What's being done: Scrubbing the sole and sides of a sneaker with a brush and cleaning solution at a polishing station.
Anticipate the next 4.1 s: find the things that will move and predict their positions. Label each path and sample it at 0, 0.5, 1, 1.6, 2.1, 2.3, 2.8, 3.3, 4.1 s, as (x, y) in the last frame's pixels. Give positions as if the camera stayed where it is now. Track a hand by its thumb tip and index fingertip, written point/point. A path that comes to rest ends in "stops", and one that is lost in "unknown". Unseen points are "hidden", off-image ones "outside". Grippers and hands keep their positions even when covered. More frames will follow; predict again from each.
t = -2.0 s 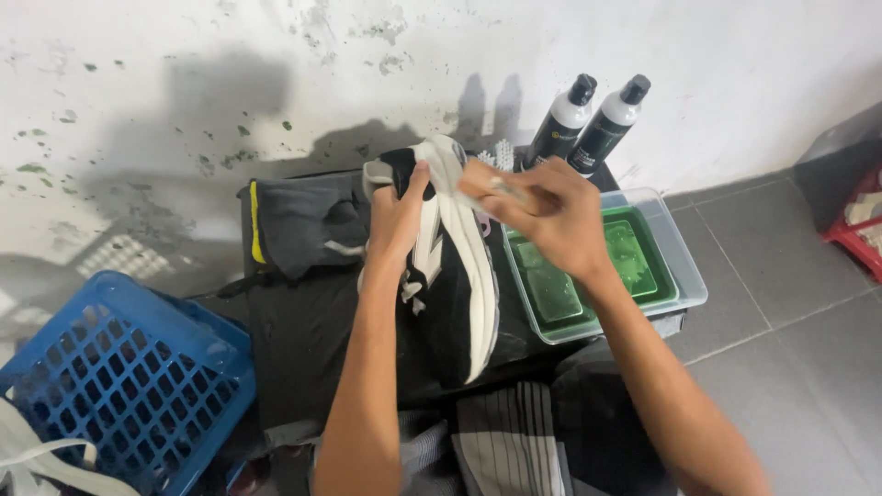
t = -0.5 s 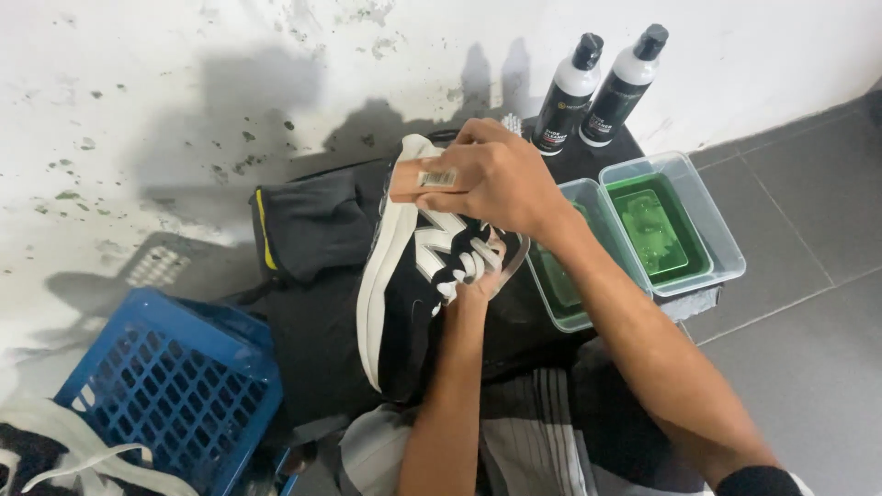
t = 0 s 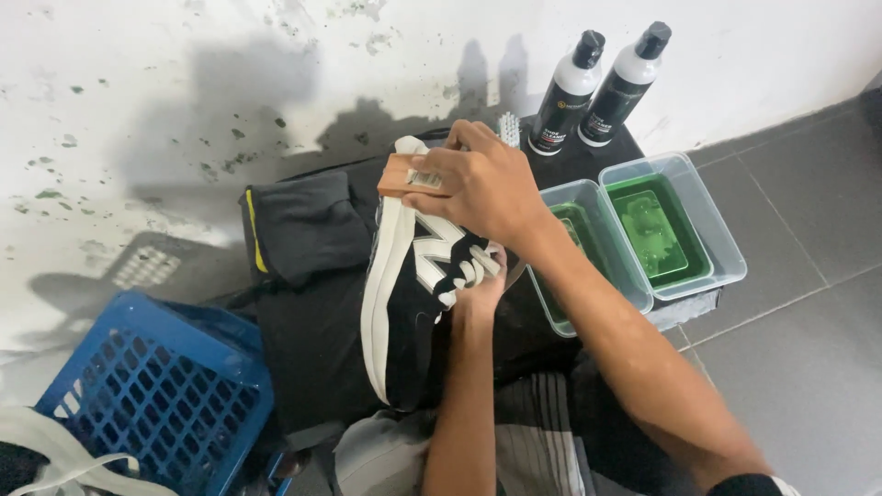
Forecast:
black and white sneaker: (413, 273) (403, 285) (394, 274) (397, 255) (396, 262) stops
wooden shoe brush: (422, 178) (420, 181) (423, 182) (439, 148) (434, 183) (438, 148) (449, 164) (518, 93) (442, 186)
left hand: (455, 247)/(460, 250) (449, 394)/(399, 377) (432, 274)/(429, 247) (415, 247)/(429, 216) (436, 243)/(435, 217) (436, 242)/(435, 215) (433, 244)/(433, 221) (439, 258)/(438, 229) (447, 276)/(438, 228)
right hand: (411, 200)/(421, 168) (409, 201)/(420, 168) (411, 204)/(422, 173) (423, 158)/(441, 133) (432, 212)/(431, 170) (435, 168)/(437, 134) (447, 193)/(451, 148) (504, 112)/(535, 74) (438, 211)/(439, 167)

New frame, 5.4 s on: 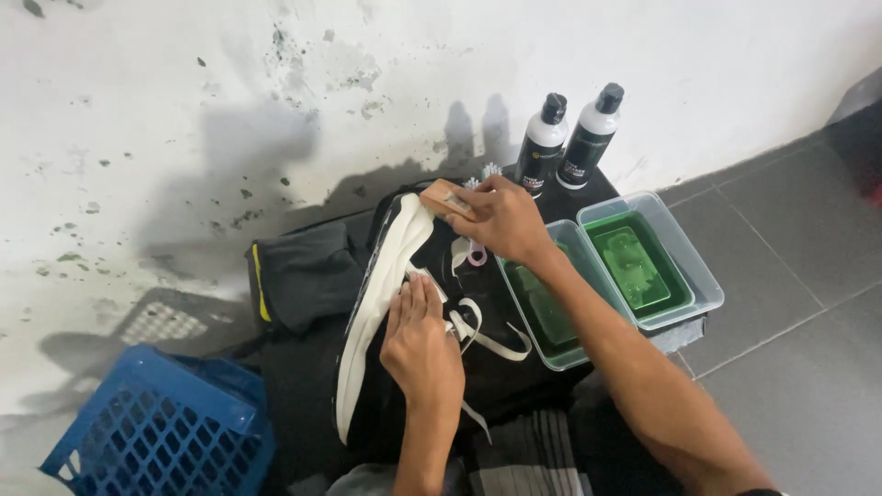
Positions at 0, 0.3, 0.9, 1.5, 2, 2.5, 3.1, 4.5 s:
wooden shoe brush: (455, 204) (452, 207) (434, 217) (442, 201) (586, 207) (625, 233) (647, 217) (428, 208)
right hand: (450, 223)/(455, 192) (454, 230)/(451, 196) (430, 239)/(431, 209) (436, 221)/(442, 189) (583, 236)/(600, 193) (611, 243)/(639, 232) (628, 229)/(667, 213) (426, 233)/(423, 197)

